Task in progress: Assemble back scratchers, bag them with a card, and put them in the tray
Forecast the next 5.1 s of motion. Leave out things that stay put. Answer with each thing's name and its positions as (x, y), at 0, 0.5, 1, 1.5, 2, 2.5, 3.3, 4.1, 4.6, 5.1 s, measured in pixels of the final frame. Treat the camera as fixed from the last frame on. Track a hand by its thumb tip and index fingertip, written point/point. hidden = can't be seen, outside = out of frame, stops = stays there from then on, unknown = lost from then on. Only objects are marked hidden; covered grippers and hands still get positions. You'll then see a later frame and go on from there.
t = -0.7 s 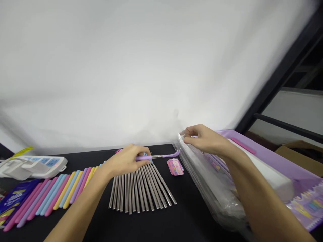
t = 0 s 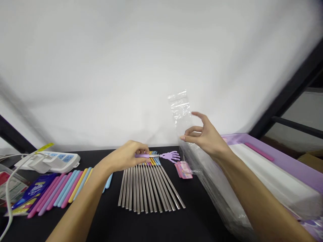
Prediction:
purple back scratcher: (155, 156) (153, 155) (151, 153) (150, 152) (158, 146) (169, 138) (178, 129) (179, 131) (164, 162) (161, 188)
clear plastic bag: (191, 138) (192, 126) (191, 122) (191, 125) (189, 127) (198, 123) (182, 126) (180, 130) (164, 163) (161, 186)
left hand: (149, 159)/(149, 159) (146, 158)/(146, 158) (145, 155)/(144, 156) (145, 155)/(143, 154) (156, 151)/(152, 152) (157, 153)/(159, 146) (161, 148)/(156, 155) (164, 157)/(162, 155) (157, 141)/(155, 129) (160, 147)/(155, 133)
right hand: (181, 135)/(187, 119) (179, 129)/(180, 134) (178, 133)/(182, 138) (179, 129)/(184, 135) (178, 130)/(180, 134) (173, 131)/(175, 133) (170, 136)/(170, 137) (172, 139)/(173, 139) (165, 176)/(163, 171) (178, 170)/(177, 166)

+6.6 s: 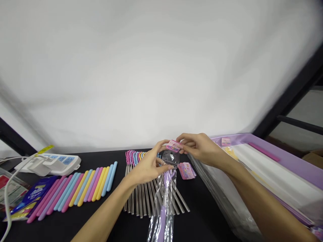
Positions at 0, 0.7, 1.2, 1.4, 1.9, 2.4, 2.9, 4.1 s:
purple back scratcher: (164, 206) (161, 208) (161, 211) (164, 211) (168, 214) (167, 212) (167, 213) (250, 152)
clear plastic bag: (164, 198) (161, 207) (161, 208) (164, 207) (168, 207) (167, 205) (167, 207) (245, 148)
pink label card: (174, 146) (173, 152) (170, 153) (172, 150) (176, 155) (176, 155) (174, 157) (222, 114)
left hand: (173, 167)/(171, 141) (173, 167)/(169, 140) (172, 166)/(168, 142) (175, 166)/(169, 143) (177, 169)/(172, 146) (177, 168)/(171, 147) (177, 169)/(171, 147) (213, 139)/(208, 132)
right hand: (179, 146)/(176, 146) (179, 151)/(172, 140) (173, 152)/(174, 150) (172, 148)/(171, 148) (174, 148)/(174, 149) (174, 147)/(173, 150) (176, 156)/(175, 151) (236, 142)/(232, 134)

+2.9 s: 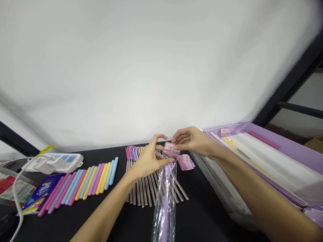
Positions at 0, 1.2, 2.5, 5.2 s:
purple back scratcher: (166, 202) (248, 140) hidden hidden
clear plastic bag: (166, 196) (243, 137) hidden hidden
pink label card: (172, 149) (217, 104) hidden hidden
left hand: (174, 161)/(168, 140) (211, 129)/(205, 123) (175, 152)/(177, 152) unknown
right hand: (173, 148)/(172, 144) (234, 131)/(230, 124) (212, 144)/(216, 147) unknown

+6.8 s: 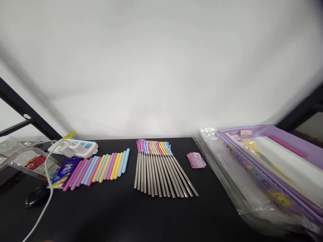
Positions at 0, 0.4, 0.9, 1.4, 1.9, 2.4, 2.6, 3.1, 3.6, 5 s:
light blue handle grip: (126, 161) (126, 161) (126, 161) (126, 161) (126, 161) (126, 161) (126, 161) (129, 162) (149, 164) (155, 147)
telescopic metal rod with blue claw: (183, 173) (183, 173) (183, 173) (183, 173) (183, 173) (183, 173) (183, 173) (182, 173) (184, 139) (193, 131)

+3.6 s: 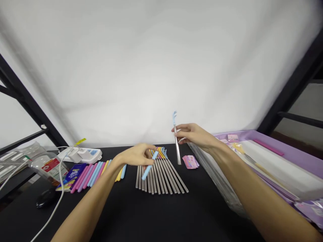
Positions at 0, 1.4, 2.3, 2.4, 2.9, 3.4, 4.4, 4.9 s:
light blue handle grip: (150, 165) (155, 149) (150, 149) (151, 150) (156, 151) (137, 149) (88, 144) (87, 140)
telescopic metal rod with blue claw: (177, 140) (183, 132) (174, 142) (175, 145) (177, 148) (168, 143) (147, 140) (146, 139)
left hand: (153, 164)/(159, 156) (165, 147)/(165, 154) (160, 148)/(158, 155) (161, 150)/(160, 155) (165, 152)/(164, 153) (156, 147)/(156, 146) (159, 139)/(159, 138) (157, 140)/(154, 141)
right hand: (174, 134)/(171, 133) (180, 130)/(186, 131) (183, 143)/(182, 142) (181, 145)/(181, 148) (179, 149)/(185, 155) (184, 142)/(187, 148) (189, 138)/(188, 142) (185, 142)/(185, 140)

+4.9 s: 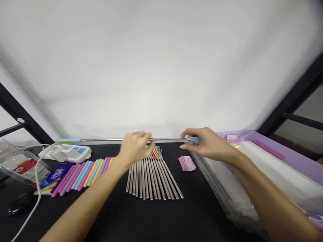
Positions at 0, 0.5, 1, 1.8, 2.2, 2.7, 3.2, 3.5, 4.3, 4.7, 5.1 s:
light blue handle grip: (68, 140) (112, 145) (149, 146) (106, 134) (81, 134) (55, 127) (91, 141) (105, 146) (149, 140) (152, 144) (154, 146)
telescopic metal rod with blue claw: (139, 139) (160, 141) (173, 143) (158, 136) (149, 137) (143, 132) (160, 138) (157, 141) (179, 137) (175, 144) (176, 144)
left hand: (151, 140)/(149, 141) (149, 143)/(147, 144) (152, 148)/(149, 149) (142, 137)/(140, 137) (140, 137)/(138, 136) (133, 132)/(133, 132) (146, 138)/(144, 136) (158, 142)/(156, 142) (148, 141)/(147, 144) (153, 147)/(156, 144) (157, 148)/(157, 150)
right hand: (182, 145)/(182, 141) (180, 142)/(186, 142) (176, 144)/(182, 144) (180, 139)/(178, 142) (186, 139)/(184, 142) (196, 136)/(196, 141) (196, 138)/(205, 141) (182, 141)/(190, 143) (186, 138)/(191, 140) (174, 146)/(175, 148) (174, 146)/(181, 154)

